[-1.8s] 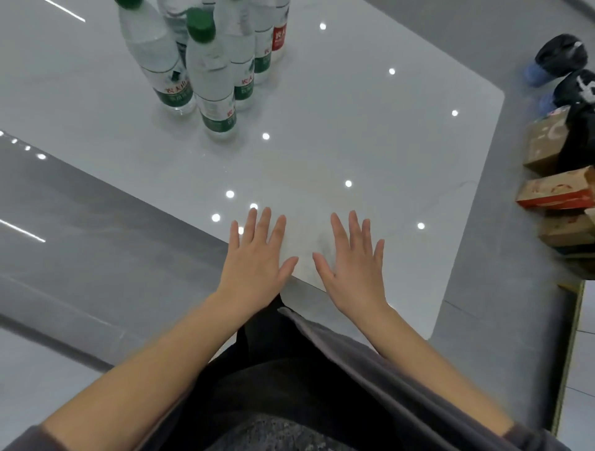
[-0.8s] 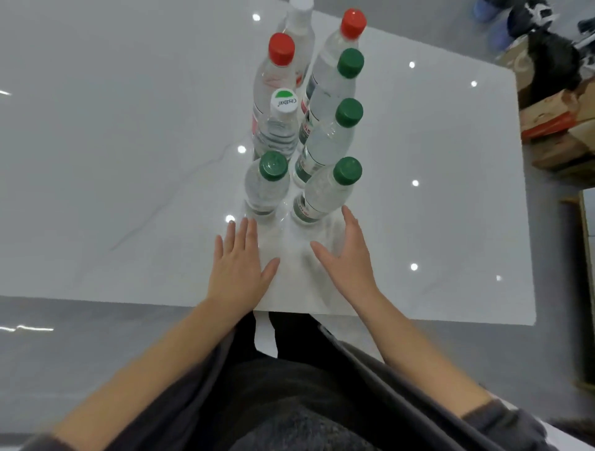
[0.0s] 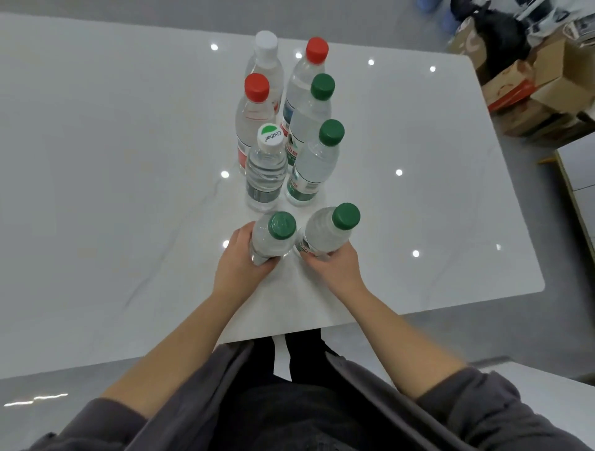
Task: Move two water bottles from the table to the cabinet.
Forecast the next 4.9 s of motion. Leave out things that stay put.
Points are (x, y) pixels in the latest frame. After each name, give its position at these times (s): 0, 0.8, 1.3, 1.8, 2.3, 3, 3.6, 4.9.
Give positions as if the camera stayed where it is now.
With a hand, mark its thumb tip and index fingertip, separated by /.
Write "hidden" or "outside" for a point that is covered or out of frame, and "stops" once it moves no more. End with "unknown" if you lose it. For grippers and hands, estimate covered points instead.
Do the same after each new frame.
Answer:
green-capped water bottle: (272, 238) (277, 254) (359, 214) outside outside outside outside outside
green-capped water bottle: (327, 231) (334, 254) (436, 242) outside outside outside outside outside
left hand: (281, 256)/(263, 227) (287, 270)/(276, 240) (354, 253)/(346, 221) (594, 310)/outside outside outside outside outside
right hand: (299, 249)/(315, 234) (305, 271)/(317, 260) (375, 260)/(397, 245) outside outside outside outside outside

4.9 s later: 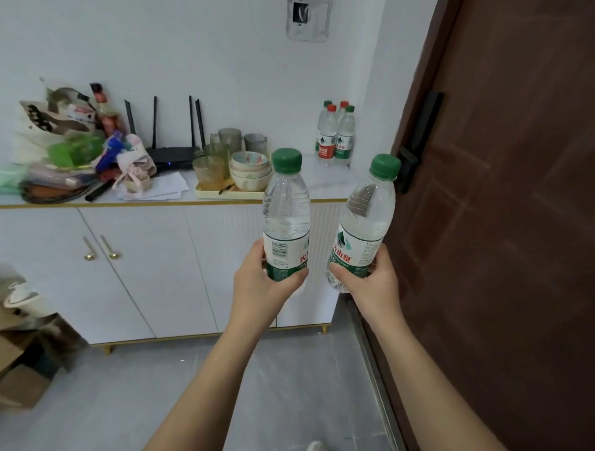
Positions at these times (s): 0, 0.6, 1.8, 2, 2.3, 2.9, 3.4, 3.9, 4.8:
green-capped water bottle: (286, 221) (322, 159) (298, 145) (300, 145) (298, 149) (294, 133) (293, 129) stops
green-capped water bottle: (363, 225) (368, 161) (326, 149) (323, 148) (322, 149) (311, 133) (309, 127) stops
left hand: (306, 272)/(287, 248) (336, 192)/(320, 172) (306, 170)/(296, 159) (308, 168)/(297, 158) (304, 173)/(293, 163) (300, 155)/(290, 149) (298, 150)/(287, 146) (296, 151)/(286, 147) (311, 163)/(297, 154)
right hand: (330, 267)/(354, 241) (345, 195)/(362, 175) (314, 172)/(325, 162) (312, 171)/(322, 162) (315, 177)/(323, 164) (310, 160)/(313, 161) (307, 153)/(307, 154) (306, 152)/(308, 151) (314, 169)/(317, 158)

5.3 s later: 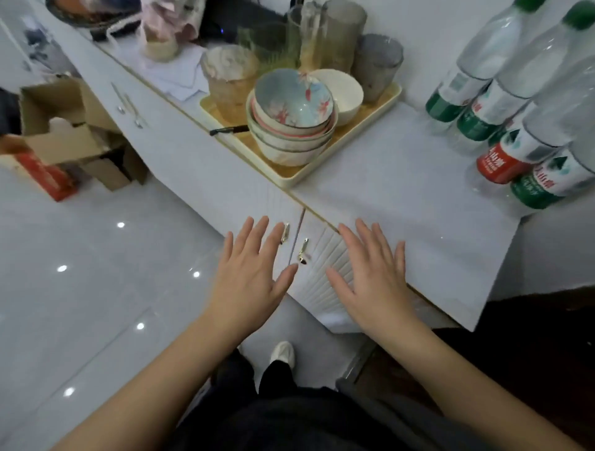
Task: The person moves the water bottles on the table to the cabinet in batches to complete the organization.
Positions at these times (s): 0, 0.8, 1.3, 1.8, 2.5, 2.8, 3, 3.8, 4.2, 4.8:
left hand: (295, 261)/(280, 226) outside outside outside outside outside unknown
right hand: (330, 264)/(341, 221) (68, 442)/(55, 385) outside outside outside outside outside unknown

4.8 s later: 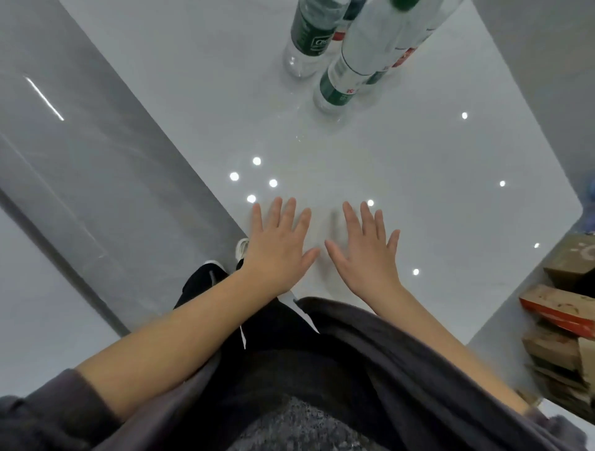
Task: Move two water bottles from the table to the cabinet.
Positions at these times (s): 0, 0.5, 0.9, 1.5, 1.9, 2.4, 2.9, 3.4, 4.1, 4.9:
white-capped C'estbon water bottle: (314, 33) (314, 33) (314, 33) (326, 34) (291, 86) (295, 82) (429, 129) (524, 396) outside outside
green-capped water bottle: (361, 54) (361, 54) (361, 54) (367, 65) (332, 104) (334, 117) (439, 248) outside outside outside
left hand: (319, 242)/(307, 201) (280, 156)/(283, 119) (286, 90)/(279, 41) (309, 60)/(312, 24) (278, 104)/(293, 59) (277, 109)/(297, 55) (368, 177)/(402, 125) (430, 425)/(495, 401) outside outside
right hand: (330, 237)/(350, 201) (316, 149)/(355, 131) (321, 99)/(371, 100) (321, 75)/(356, 85) (291, 106)/(305, 123) (291, 114)/(317, 132) (369, 206)/(402, 227) (423, 432)/outside outside outside

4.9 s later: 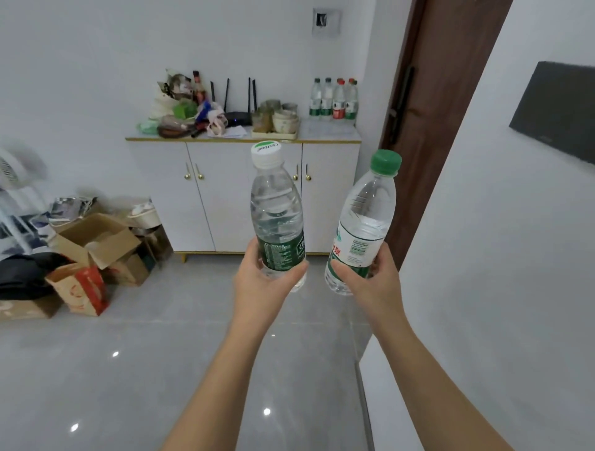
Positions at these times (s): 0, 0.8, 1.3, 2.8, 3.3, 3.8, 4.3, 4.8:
white-capped C'estbon water bottle: (278, 216) (310, 140) (301, 116) (320, 103) (318, 110) (318, 112) (318, 111) (317, 104)
green-capped water bottle: (363, 223) (359, 143) (339, 118) (344, 97) (337, 101) (335, 104) (334, 104) (330, 99)
left hand: (307, 265)/(284, 238) (327, 169)/(311, 155) (312, 141)/(302, 131) (327, 117)/(319, 110) (324, 123)/(317, 117) (324, 124)/(316, 118) (323, 126)/(313, 119) (322, 119)/(311, 114)
right hand: (330, 265)/(355, 238) (341, 174)/(355, 159) (326, 145)/(339, 135) (336, 117)/(344, 110) (330, 121)/(337, 115) (328, 124)/(335, 118) (329, 129)/(337, 122) (328, 124)/(334, 118)

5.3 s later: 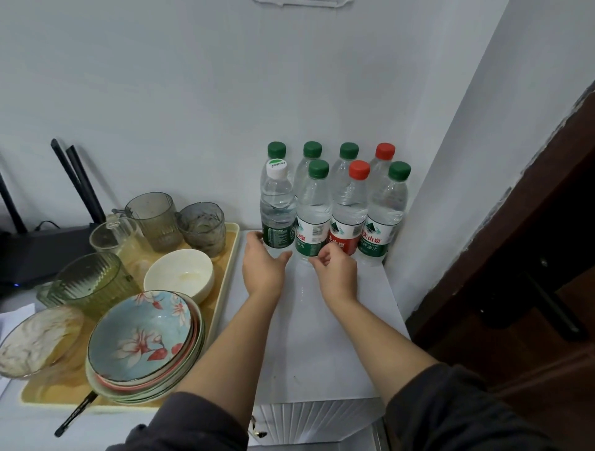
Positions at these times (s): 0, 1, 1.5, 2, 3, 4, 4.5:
white-capped C'estbon water bottle: (278, 208) (278, 207) (279, 206) (280, 212) (288, 209) (290, 213) (290, 213)
left hand: (289, 250)/(264, 238) (298, 246)/(276, 220) (298, 248)/(280, 217) (264, 205)/(272, 207) (265, 210)/(287, 208) (304, 306)/(277, 277) outside/(235, 433)
right hand: (311, 260)/(319, 261) (343, 252)/(395, 229) (343, 252)/(396, 228) (342, 253)/(396, 228) (346, 255)/(403, 231) (338, 315)/(362, 270) (302, 444)/(288, 372)

